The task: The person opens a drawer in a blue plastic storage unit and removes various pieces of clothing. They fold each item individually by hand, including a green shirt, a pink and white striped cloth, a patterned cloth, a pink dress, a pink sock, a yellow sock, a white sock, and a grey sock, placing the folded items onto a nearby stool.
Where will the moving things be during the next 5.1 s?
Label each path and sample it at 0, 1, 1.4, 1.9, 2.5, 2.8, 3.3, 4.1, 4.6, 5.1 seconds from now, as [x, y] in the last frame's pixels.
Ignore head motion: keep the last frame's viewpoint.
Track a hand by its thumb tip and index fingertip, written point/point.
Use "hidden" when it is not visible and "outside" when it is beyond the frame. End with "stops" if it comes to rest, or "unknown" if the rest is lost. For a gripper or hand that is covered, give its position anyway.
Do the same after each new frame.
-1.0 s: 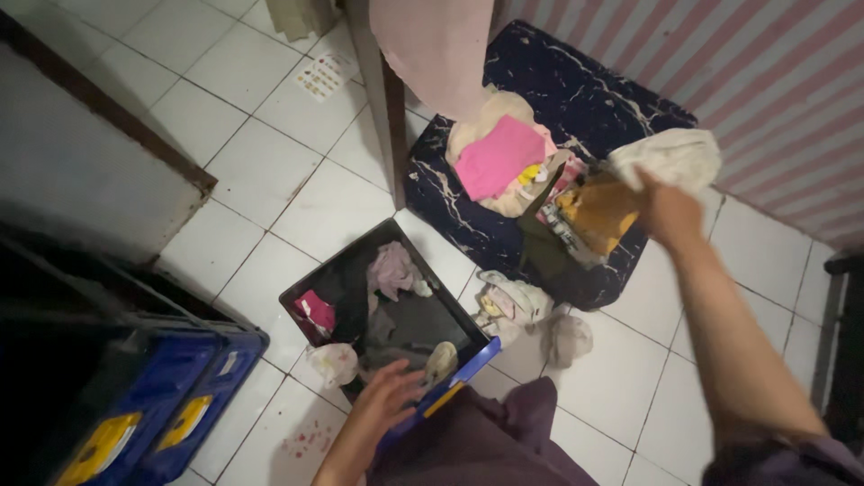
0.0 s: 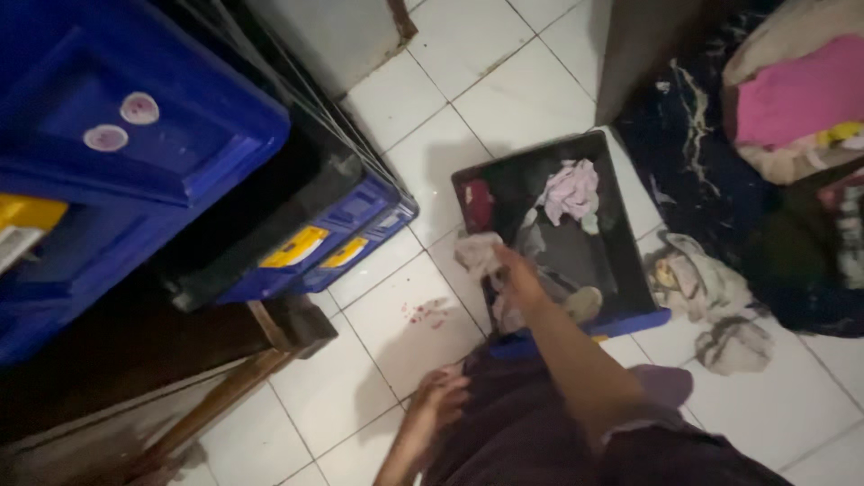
small pale pink cloth: [478, 254] [503, 314] stops
small grey pants: [567, 259] [553, 262] [568, 252] outside [775, 303] outside [703, 350] outside [833, 247] [810, 284]
left hand: [448, 382]/[452, 370] [475, 369]/[480, 364] [526, 298]/[501, 254] [859, 216]/[860, 161] [760, 117]/[679, 97] [718, 271]/[632, 219] [628, 249]/[602, 200] [856, 439]/outside outside [783, 218]/[708, 153]
right hand: [501, 254]/[494, 254] [553, 290]/[552, 283] [633, 279]/[631, 254] outside outside [823, 260]/outside outside outside outside/[784, 233] [841, 278]/[710, 226]

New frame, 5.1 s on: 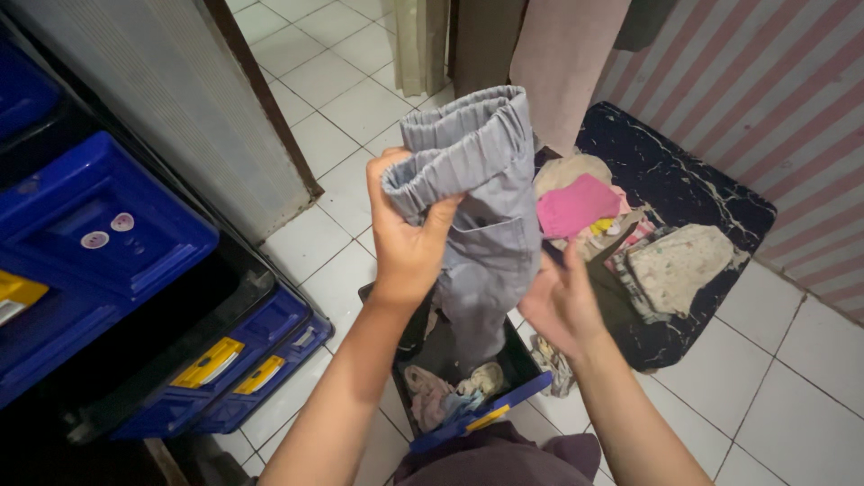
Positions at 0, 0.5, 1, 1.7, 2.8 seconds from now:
small grey pants: [479, 216] [485, 241] [501, 288] [504, 270] [498, 314]
left hand: [460, 191]/[421, 168] [467, 217]/[425, 169] [468, 265]/[472, 256] [490, 290]/[490, 272] [440, 299]/[472, 302]
right hand: [562, 249]/[503, 242] [536, 292]/[536, 259] [561, 262]/[537, 257] [545, 275]/[548, 244] [529, 263]/[512, 249]

